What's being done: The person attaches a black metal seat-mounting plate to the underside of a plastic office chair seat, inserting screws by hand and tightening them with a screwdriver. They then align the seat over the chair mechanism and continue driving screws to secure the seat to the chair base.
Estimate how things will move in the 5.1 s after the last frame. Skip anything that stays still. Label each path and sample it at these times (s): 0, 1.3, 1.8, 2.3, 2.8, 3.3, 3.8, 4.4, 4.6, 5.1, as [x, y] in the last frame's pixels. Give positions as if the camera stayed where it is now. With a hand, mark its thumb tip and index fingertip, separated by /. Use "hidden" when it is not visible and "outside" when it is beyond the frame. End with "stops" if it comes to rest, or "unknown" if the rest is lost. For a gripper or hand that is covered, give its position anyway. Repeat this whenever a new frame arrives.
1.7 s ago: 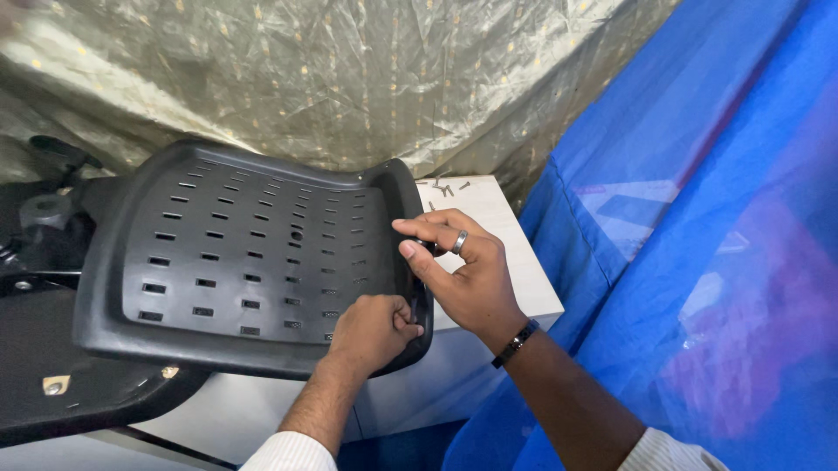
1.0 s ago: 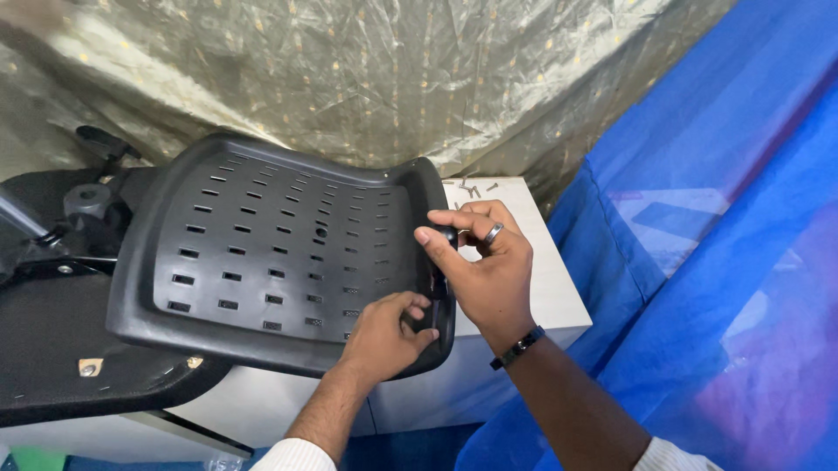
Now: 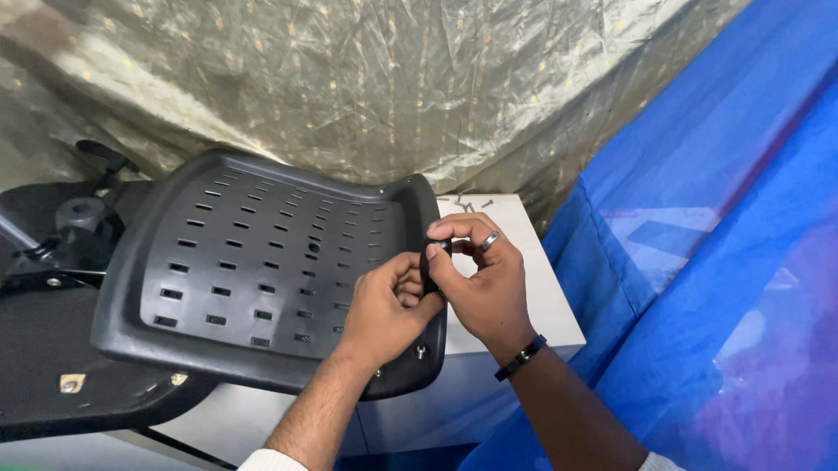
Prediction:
small silver screw: [420, 351] [420, 351] [420, 351] [420, 351] [420, 351] [420, 351] [415, 331] [424, 328] stops
left hand: [442, 296]/[432, 281] [447, 289]/[443, 270] [440, 288]/[445, 266] [439, 286]/[435, 256] [444, 286]/[428, 268] [443, 298]/[427, 272] [422, 334]/[421, 319] [435, 331]/[425, 324] stops
right hand: [431, 251]/[433, 236] [434, 253]/[429, 235] [441, 250]/[430, 231] [444, 241]/[435, 217] [431, 242]/[426, 226] [432, 245]/[429, 222] [439, 239]/[437, 216] [432, 246]/[426, 224] [424, 244]/[421, 223] [413, 257]/[404, 234]

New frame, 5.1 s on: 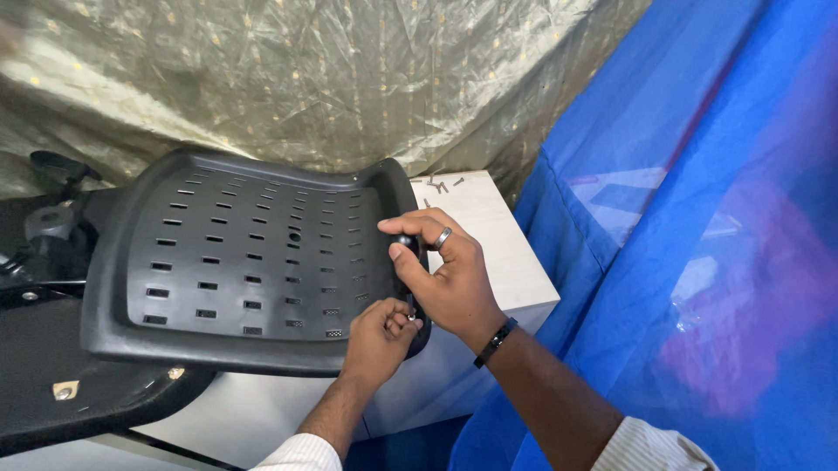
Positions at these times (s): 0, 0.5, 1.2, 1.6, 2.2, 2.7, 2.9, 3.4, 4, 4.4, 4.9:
black-handled screwdriver: [409, 272] [413, 262] [410, 272] [400, 274] [409, 268] [418, 265] [419, 263] [418, 262] [414, 264] [412, 262] [416, 253]
left hand: [417, 325]/[410, 319] [413, 325]/[404, 322] [419, 332]/[406, 333] [419, 327]/[407, 333] [418, 326]/[409, 326] [419, 331]/[403, 328] [418, 327]/[405, 322] [413, 326]/[406, 323] [416, 319]/[400, 323] [427, 288]/[416, 262] [425, 265]/[418, 251]
right hand: [396, 250]/[386, 228] [406, 236]/[406, 211] [396, 241]/[397, 222] [391, 246]/[391, 225] [404, 241]/[402, 223] [420, 238]/[415, 217] [420, 234]/[420, 215] [415, 232]/[410, 207] [410, 236]/[406, 214] stops

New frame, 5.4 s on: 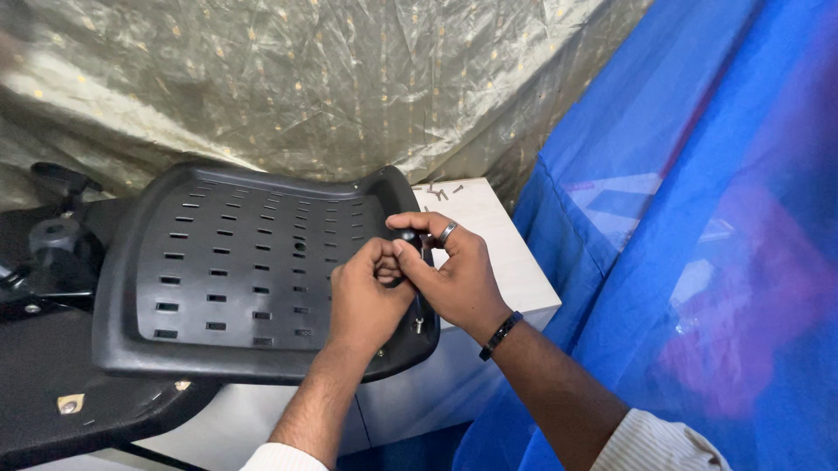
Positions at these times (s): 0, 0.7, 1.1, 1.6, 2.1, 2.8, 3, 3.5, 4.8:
black-handled screwdriver: [410, 262] [406, 263] [409, 257] [421, 252] [361, 253] [339, 292] [336, 296] [323, 313] [333, 232]
small silver screw: [419, 324] [419, 324] [419, 324] [419, 324] [419, 324] [397, 322] [397, 323] [389, 317] [394, 223]
left hand: [416, 265]/[405, 259] [412, 271]/[408, 260] [420, 271]/[407, 264] [428, 275]/[414, 255] [375, 261]/[365, 256] [352, 297]/[347, 305] [349, 299]/[343, 307] [335, 309]/[339, 321] [365, 223]/[349, 238]
right hand: [398, 247]/[395, 223] [399, 246]/[397, 220] [409, 239]/[405, 215] [420, 228]/[420, 202] [415, 273]/[419, 282] [415, 320]/[401, 319] [408, 326]/[399, 319] [404, 309]/[393, 305] [402, 230]/[411, 227]

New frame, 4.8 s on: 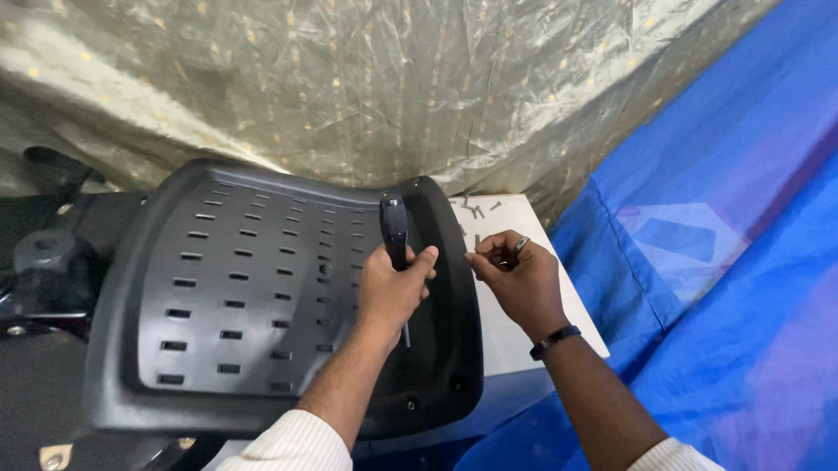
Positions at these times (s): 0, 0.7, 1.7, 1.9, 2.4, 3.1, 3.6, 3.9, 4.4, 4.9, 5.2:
black-handled screwdriver: [397, 258] [422, 205] [405, 209] [378, 216] [333, 225] [215, 223] [187, 247] [174, 262] [324, 249] [380, 245] [383, 249]
black perforated plastic chair shell: [288, 293] [288, 293] [288, 293] [288, 293] [338, 291] [344, 303] [352, 313] [363, 320] [477, 312] [520, 295] [518, 294]
small silver screw: [471, 256] [496, 219] hidden hidden hidden hidden hidden hidden hidden hidden hidden
left hand: [433, 251]/[415, 266] [445, 202]/[431, 213] [424, 198]/[420, 211] [399, 201]/[396, 224] [359, 209]/[352, 228] [241, 209]/[220, 240] [219, 251]/[191, 266] [216, 264]/[192, 283] [351, 255]/[329, 273] [402, 255]/[385, 267] [405, 257]/[387, 268]
right hand: [470, 257]/[479, 254] [499, 232]/[498, 228] [492, 208]/[495, 215] [480, 217]/[487, 221] [465, 257]/[478, 212] [475, 276]/[508, 241] [481, 289]/[501, 277] [499, 293]/[516, 279] [614, 309]/[636, 297] [632, 289]/[656, 281] [626, 284]/[653, 274]

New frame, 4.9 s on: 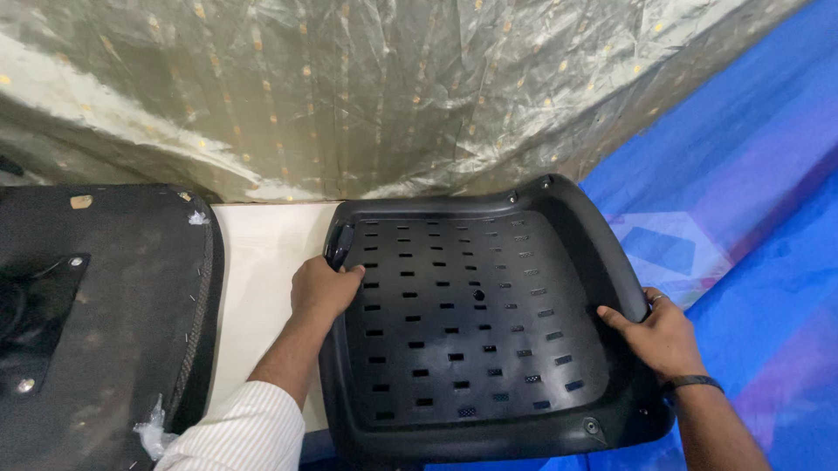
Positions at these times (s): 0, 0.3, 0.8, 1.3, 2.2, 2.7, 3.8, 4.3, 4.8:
black-handled screwdriver: [337, 260] [339, 264] [337, 255] [416, 241] [295, 252] [152, 240] [139, 165] [128, 162] [135, 157]
black perforated plastic chair shell: [481, 318] [484, 312] [490, 308] [271, 275] stops
left hand: [359, 271]/[341, 283] [363, 273]/[344, 284] [364, 256]/[332, 260] [417, 260]/[413, 243] [101, 225]/[113, 210] [78, 256]/[90, 232] [192, 300]/[156, 271] [210, 330]/[156, 266] [212, 331]/[158, 265]
right hand: [601, 311]/[627, 301] [595, 306]/[624, 294] [586, 254]/[627, 223] [455, 241]/[456, 216] [307, 239]/[321, 221] [156, 226]/[178, 196] [140, 150]/[155, 113] [121, 144]/[125, 107] [127, 137]/[131, 99]

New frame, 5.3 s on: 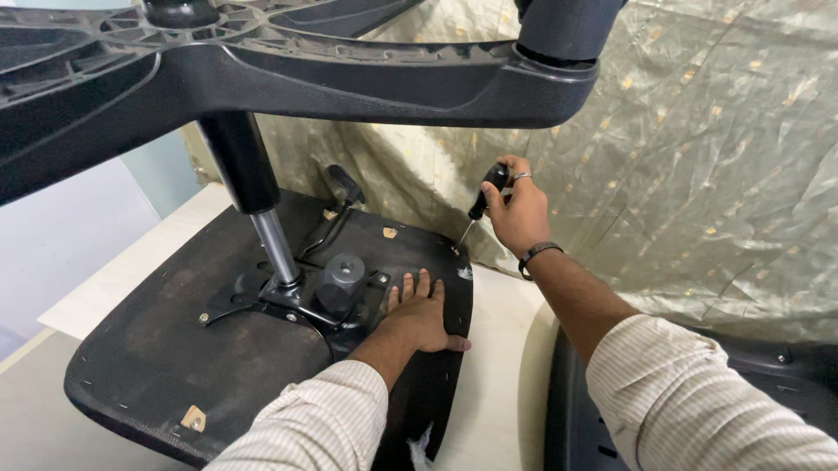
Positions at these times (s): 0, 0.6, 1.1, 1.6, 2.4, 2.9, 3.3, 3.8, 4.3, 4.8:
right hand: [487, 185]/[502, 161] [482, 181]/[503, 158] [485, 177]/[503, 154] [468, 190]/[469, 159] [479, 182]/[485, 158] [474, 176]/[485, 162] [473, 178]/[471, 158] [472, 168]/[486, 171] [475, 170]/[485, 172] [493, 167]/[495, 155]

